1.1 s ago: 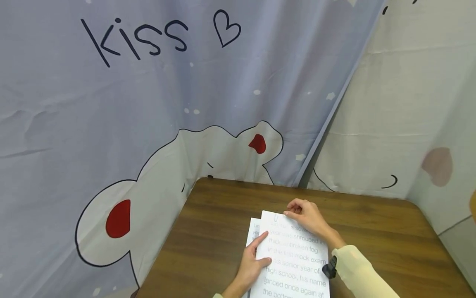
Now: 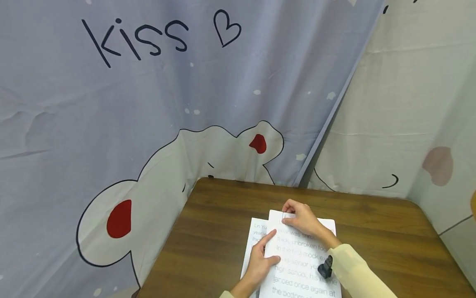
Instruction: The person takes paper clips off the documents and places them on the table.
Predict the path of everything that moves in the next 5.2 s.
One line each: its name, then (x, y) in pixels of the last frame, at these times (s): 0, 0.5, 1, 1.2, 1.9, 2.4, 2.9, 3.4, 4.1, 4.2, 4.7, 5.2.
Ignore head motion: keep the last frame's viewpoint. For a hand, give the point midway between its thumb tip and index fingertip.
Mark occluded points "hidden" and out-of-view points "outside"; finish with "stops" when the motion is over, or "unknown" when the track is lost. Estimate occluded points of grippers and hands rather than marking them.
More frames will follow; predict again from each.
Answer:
white printed document: (301, 257) (303, 256) (304, 256) (304, 256) (297, 255) (294, 255) (290, 255) (288, 254) stops
green paper clip: (284, 216) (286, 215) (287, 210) (287, 206) (304, 199) (319, 201) (331, 211) (333, 221) (334, 231) (333, 233) stops
left hand: (275, 243) (276, 242) (277, 241) (277, 242) (271, 242) (268, 240) (265, 240) (262, 239) stops
right hand: (280, 215) (281, 214) (282, 209) (282, 205) (299, 198) (314, 200) (325, 209) (328, 220) (330, 230) (330, 231) stops

